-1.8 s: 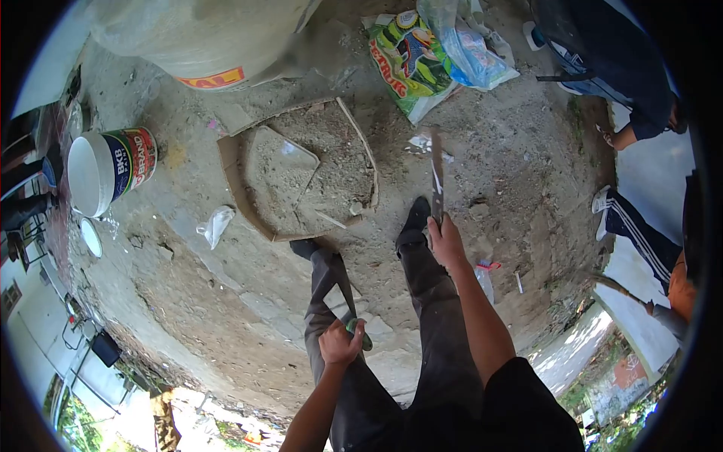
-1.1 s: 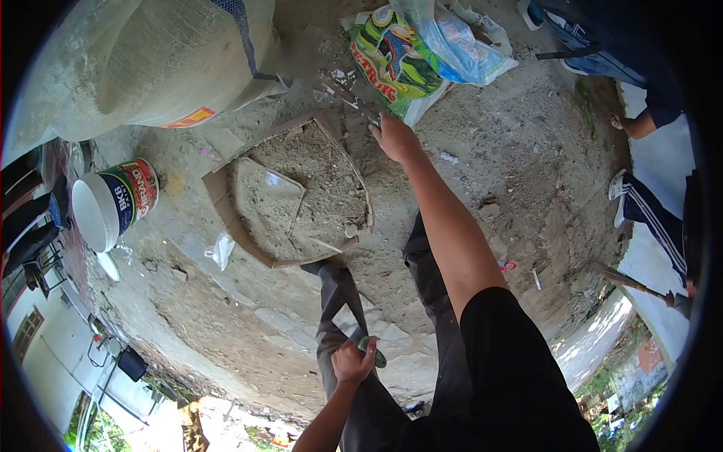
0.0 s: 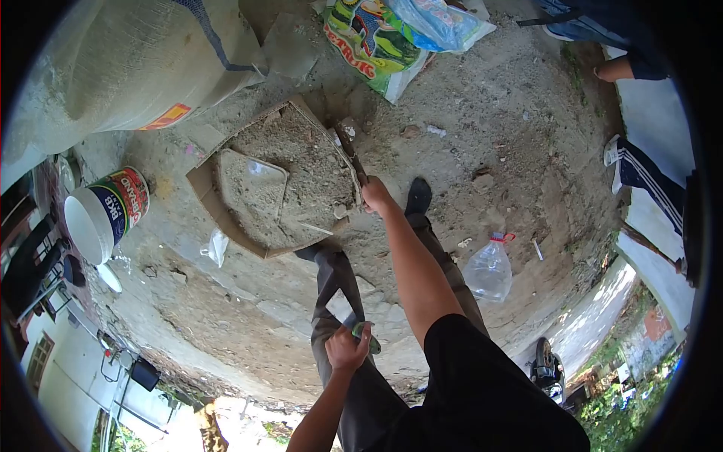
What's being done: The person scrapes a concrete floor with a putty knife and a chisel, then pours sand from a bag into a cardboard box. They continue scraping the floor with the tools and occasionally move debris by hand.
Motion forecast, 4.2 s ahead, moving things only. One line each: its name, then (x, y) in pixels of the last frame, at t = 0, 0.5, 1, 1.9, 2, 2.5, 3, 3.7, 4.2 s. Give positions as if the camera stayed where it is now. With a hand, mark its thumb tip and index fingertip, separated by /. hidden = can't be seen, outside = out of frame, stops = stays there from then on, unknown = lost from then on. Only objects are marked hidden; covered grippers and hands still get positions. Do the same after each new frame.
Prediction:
green-handled putty knife: (352, 322) (349, 328) (347, 327) (334, 334) (331, 329) (341, 332) (324, 313) (276, 358) (424, 413)
small hand hoe with metal blade: (354, 160) (365, 190) (365, 208) (330, 298) (297, 284) (339, 227) (427, 231) (286, 331) (420, 378)
green printed sack with plastic liner: (395, 36) (395, 36) (395, 36) (395, 36) (395, 36) (395, 36) (395, 36) (395, 36) outside
left hand: (370, 327)/(360, 329) (367, 330)/(356, 334) (365, 331)/(353, 335) (348, 337)/(342, 341) (351, 340)/(342, 342) (355, 333)/(345, 340) (345, 321)/(347, 320) (305, 352)/(313, 348) (432, 387)/(436, 377)
right hand: (360, 173)/(360, 189) (367, 201)/(367, 216) (367, 211)/(364, 215) (348, 334)/(342, 353) (311, 317)/(306, 333) (366, 290)/(375, 278) (425, 272)/(432, 282) (442, 91)/(455, 70) (391, 13)/(414, 16)

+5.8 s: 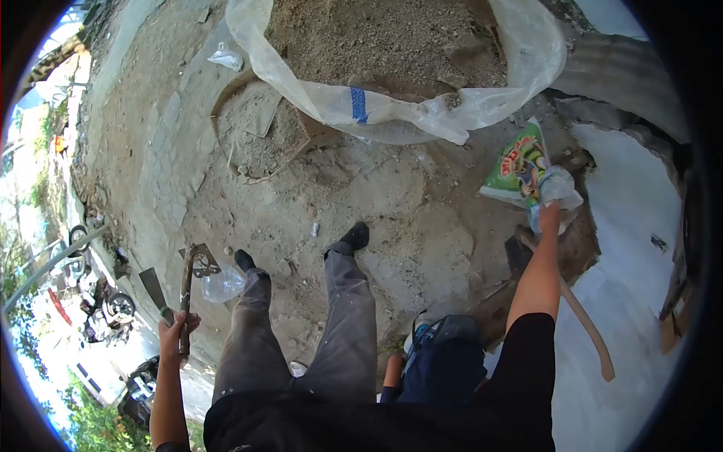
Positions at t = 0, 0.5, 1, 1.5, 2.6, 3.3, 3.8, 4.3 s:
green-handled putty knife: (162, 304) (107, 328) (165, 320) (213, 310) (389, 264) (425, 215) (450, 217) (452, 200)
small hand hoe with metal blade: (186, 294) (144, 305) (196, 312) (237, 314) (453, 231) (525, 199) (564, 89) (517, 69)
left hand: (180, 312)/(182, 316) (131, 347)/(124, 349) unknown
right hand: (542, 203)/(551, 201) (573, 188)/(599, 180) unknown

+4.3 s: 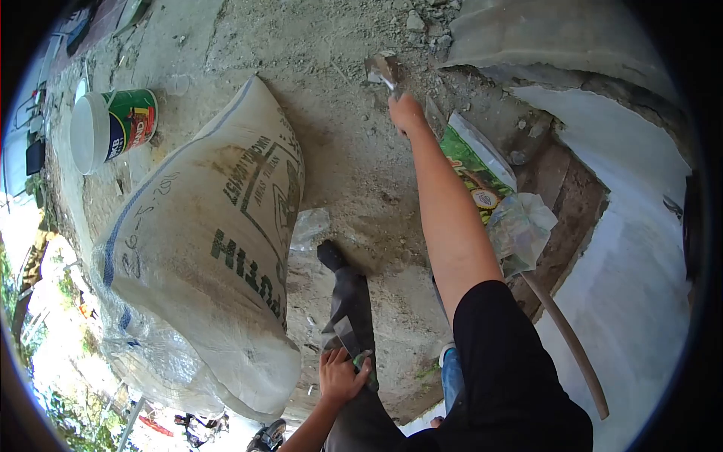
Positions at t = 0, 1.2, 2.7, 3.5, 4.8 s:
green-handled putty knife: (355, 349) (366, 359) (295, 436) outside (337, 446)
small hand hoe with metal blade: (391, 86) (393, 208) outside (307, 410) (168, 366)
left hand: (370, 362)/(356, 362) (377, 369)/(364, 370) (301, 442)/(292, 432) outside (339, 445)/(338, 444)
right hand: (388, 95)/(397, 99) (389, 220)/(394, 217) outside (309, 414)/(306, 407) (159, 366)/(155, 358)

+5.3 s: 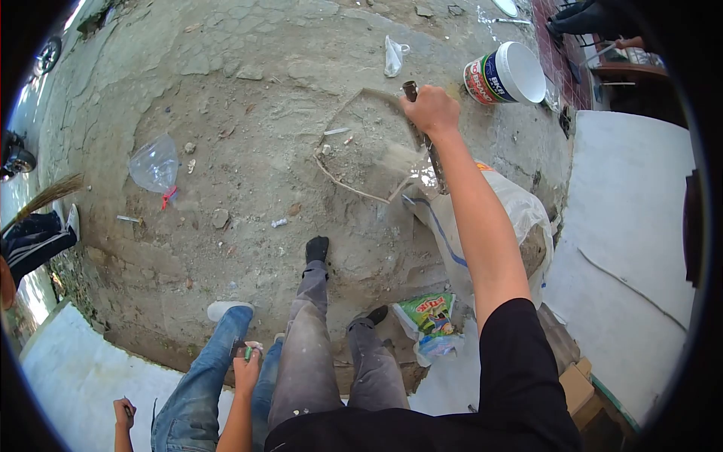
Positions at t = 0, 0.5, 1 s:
green-handled putty knife: (246, 351) (255, 349) (340, 336)
small hand hoe with metal blade: (429, 147) (423, 186) (428, 305)
left hand: (255, 350)/(257, 347) (265, 348)/(267, 344) (348, 338)/(350, 335)
right hand: (403, 99)/(421, 103) (422, 157)/(430, 163) (420, 316)/(423, 311)

